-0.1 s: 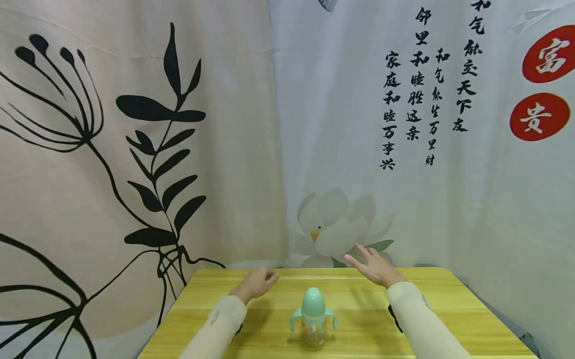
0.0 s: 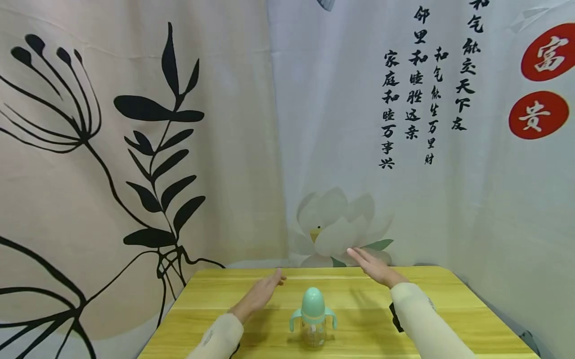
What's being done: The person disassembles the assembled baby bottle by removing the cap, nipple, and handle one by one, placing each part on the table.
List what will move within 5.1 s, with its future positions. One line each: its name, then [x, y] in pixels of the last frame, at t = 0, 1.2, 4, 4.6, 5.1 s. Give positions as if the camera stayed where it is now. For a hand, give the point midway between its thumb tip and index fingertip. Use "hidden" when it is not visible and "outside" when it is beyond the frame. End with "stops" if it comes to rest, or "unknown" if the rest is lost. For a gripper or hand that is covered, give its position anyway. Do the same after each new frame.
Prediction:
clear baby bottle body: [314, 332] [308, 295] [299, 281] [304, 287] [306, 286]
mint green dome cap: [314, 301] [330, 277] [383, 280] stops
nipple with yellow collar and straw: hidden hidden [317, 266] [325, 273] [328, 276]
mint green handle ring: [314, 318] [318, 288] [311, 275] [318, 280] [320, 280]
left hand: [280, 277] [308, 299] [299, 287] [304, 289] [307, 289]
right hand: [345, 250] [319, 272] [363, 262] [317, 262] [316, 270]

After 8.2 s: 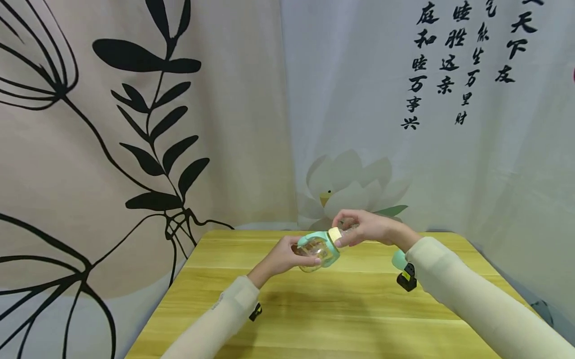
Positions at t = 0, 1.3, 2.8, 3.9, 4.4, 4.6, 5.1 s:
clear baby bottle body: [314, 253] [309, 255] [307, 243] [307, 238] stops
nipple with yellow collar and straw: [336, 236] [335, 243] [329, 222] [355, 174] [373, 187] [379, 201] [384, 237]
mint green handle ring: [327, 243] [323, 247] [318, 232] [313, 231] stops
left hand: [314, 256] [309, 258] [307, 246] [303, 241] stops
right hand: [330, 236] [325, 232] [323, 225] [352, 175] [371, 185] [375, 197] [378, 232]

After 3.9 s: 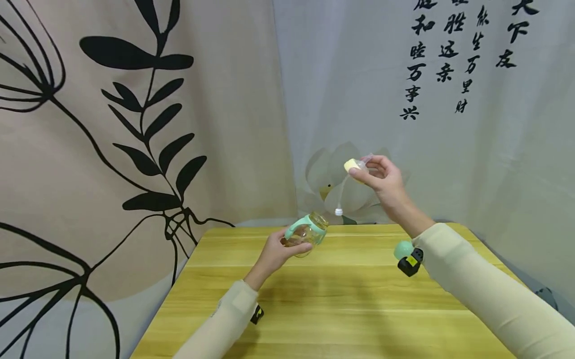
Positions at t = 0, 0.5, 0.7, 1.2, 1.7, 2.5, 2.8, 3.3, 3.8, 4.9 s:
clear baby bottle body: [307, 234] [305, 233] [307, 233] [307, 231] [307, 233] [299, 235] [294, 234] [295, 235] [298, 237] [319, 228]
nipple with yellow collar and straw: [354, 168] [372, 180] [379, 194] [384, 230] [385, 243] [373, 236] [365, 238] [365, 237] [363, 237] [362, 231]
mint green handle ring: [313, 226] [310, 225] [312, 225] [314, 223] [314, 224] [305, 227] [300, 226] [302, 227] [304, 228] [329, 219]
left hand: [303, 237] [301, 235] [302, 235] [304, 235] [305, 237] [295, 239] [290, 239] [291, 241] [295, 241] [318, 232]
right hand: [351, 169] [370, 178] [375, 190] [379, 225] [379, 238] [364, 238] [359, 240] [363, 229] [365, 228] [333, 232]

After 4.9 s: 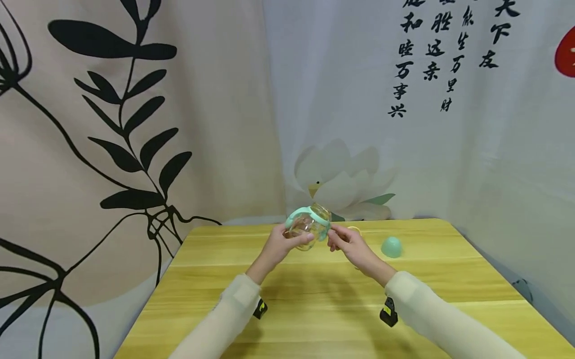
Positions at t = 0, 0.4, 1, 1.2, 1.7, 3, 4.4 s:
clear baby bottle body: [307, 227] [308, 228] [303, 226] [301, 224] [296, 232] [284, 235] hidden
mint green handle ring: [317, 217] [319, 213] [315, 210] [312, 208] [331, 183] [320, 241] [322, 241]
left hand: [306, 231] [304, 226] [298, 224] [296, 223] [289, 232] [278, 236] unknown
right hand: [321, 230] [321, 229] [320, 224] [318, 222] [332, 207] [331, 249] unknown

